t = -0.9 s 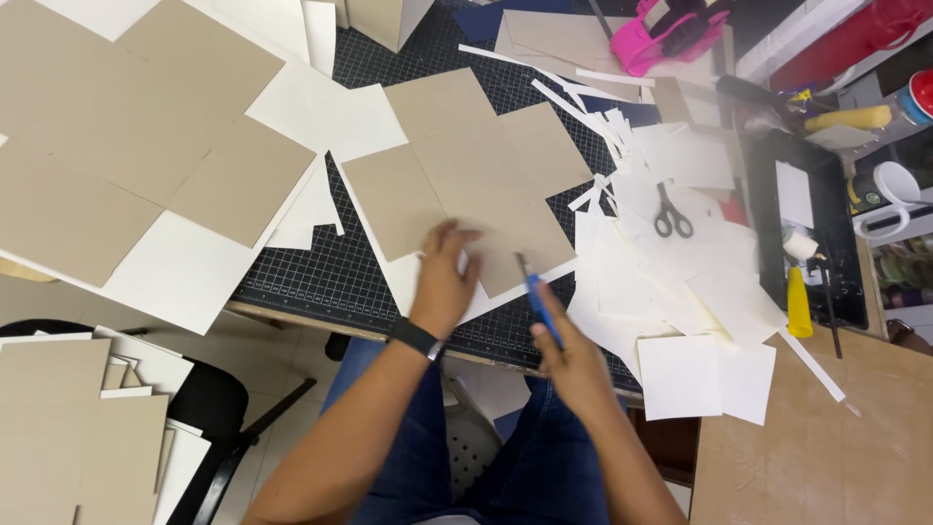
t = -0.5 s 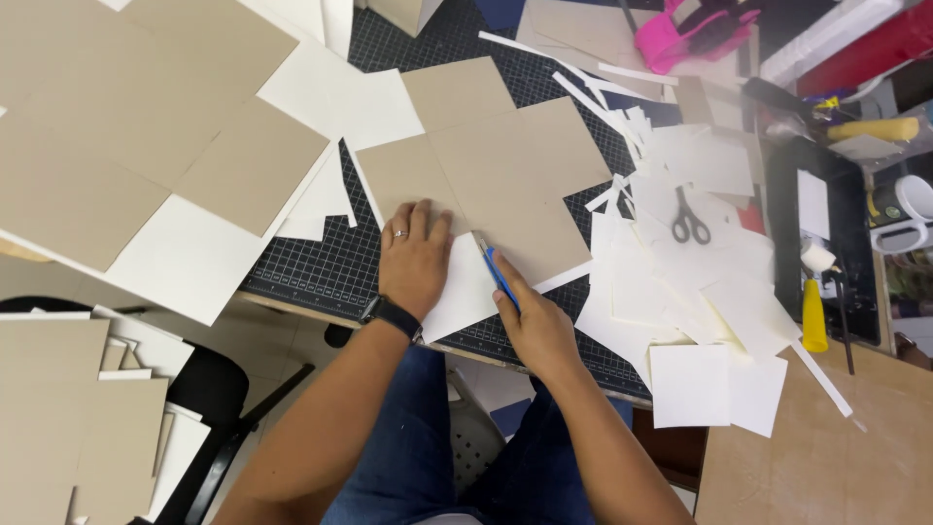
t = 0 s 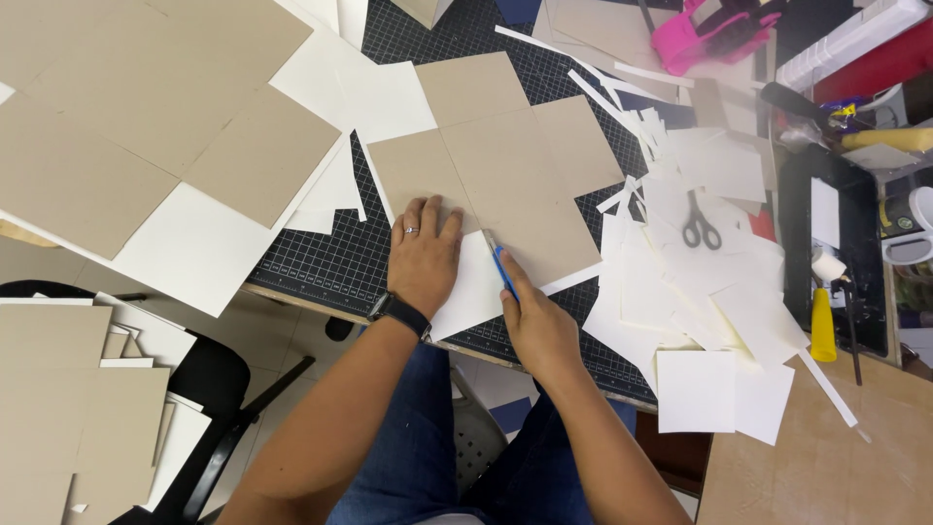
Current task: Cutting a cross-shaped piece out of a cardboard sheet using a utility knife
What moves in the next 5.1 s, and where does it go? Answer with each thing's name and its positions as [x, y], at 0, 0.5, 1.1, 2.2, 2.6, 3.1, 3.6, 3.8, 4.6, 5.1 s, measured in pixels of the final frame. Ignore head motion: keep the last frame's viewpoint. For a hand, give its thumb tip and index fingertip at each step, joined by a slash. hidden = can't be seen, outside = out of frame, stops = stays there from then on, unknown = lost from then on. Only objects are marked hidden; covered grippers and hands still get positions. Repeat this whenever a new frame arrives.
cross-shaped cardboard piece with white backing: [499, 165] [499, 165] [499, 165] [499, 168] [496, 163] [487, 174] [449, 179] stops
blue utility knife: [503, 268] [502, 271] [521, 309] [592, 316] [584, 309] [600, 289] [565, 238] [529, 283] [513, 281] [512, 295]
white paper square: [469, 286] [469, 286] [469, 286] [461, 285] [458, 280] [500, 309] [557, 280] stops
left hand: [459, 236]/[459, 215] [459, 235]/[457, 215] [458, 232]/[457, 213] [435, 141]/[429, 120] [458, 80]/[445, 45] [416, 57]/[401, 51] [341, 201]/[328, 159] [471, 270]/[476, 245] [487, 272]/[489, 249] [490, 270]/[489, 247]
right hand: [505, 295]/[504, 254] [509, 299]/[506, 261] [527, 342]/[524, 299] [596, 316]/[616, 283] [595, 300]/[615, 285] [608, 282]/[630, 268] [557, 239]/[577, 209] [524, 303]/[535, 268] [511, 304]/[517, 269] [515, 319]/[516, 287]

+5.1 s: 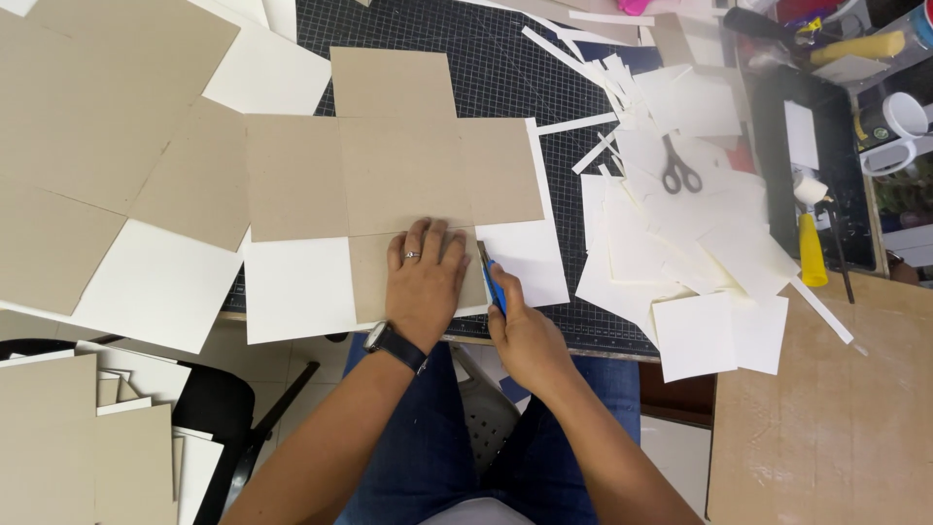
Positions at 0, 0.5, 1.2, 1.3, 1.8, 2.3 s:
blue utility knife: [493, 283] [499, 323] [510, 366] [515, 366] [599, 316] [600, 295]
white paper square: [525, 262] [525, 262] [525, 262] [525, 262] [590, 267] hidden
left hand: [466, 260]/[462, 236] [464, 261]/[460, 238] [467, 254]/[460, 233] [467, 253]/[461, 233] [488, 204]/[487, 189] [508, 155]/[502, 130]
right hand: [499, 307]/[496, 274] [502, 351]/[500, 313] [508, 396]/[512, 347] [512, 397]/[516, 346] [594, 336]/[600, 295] [590, 306]/[595, 266]

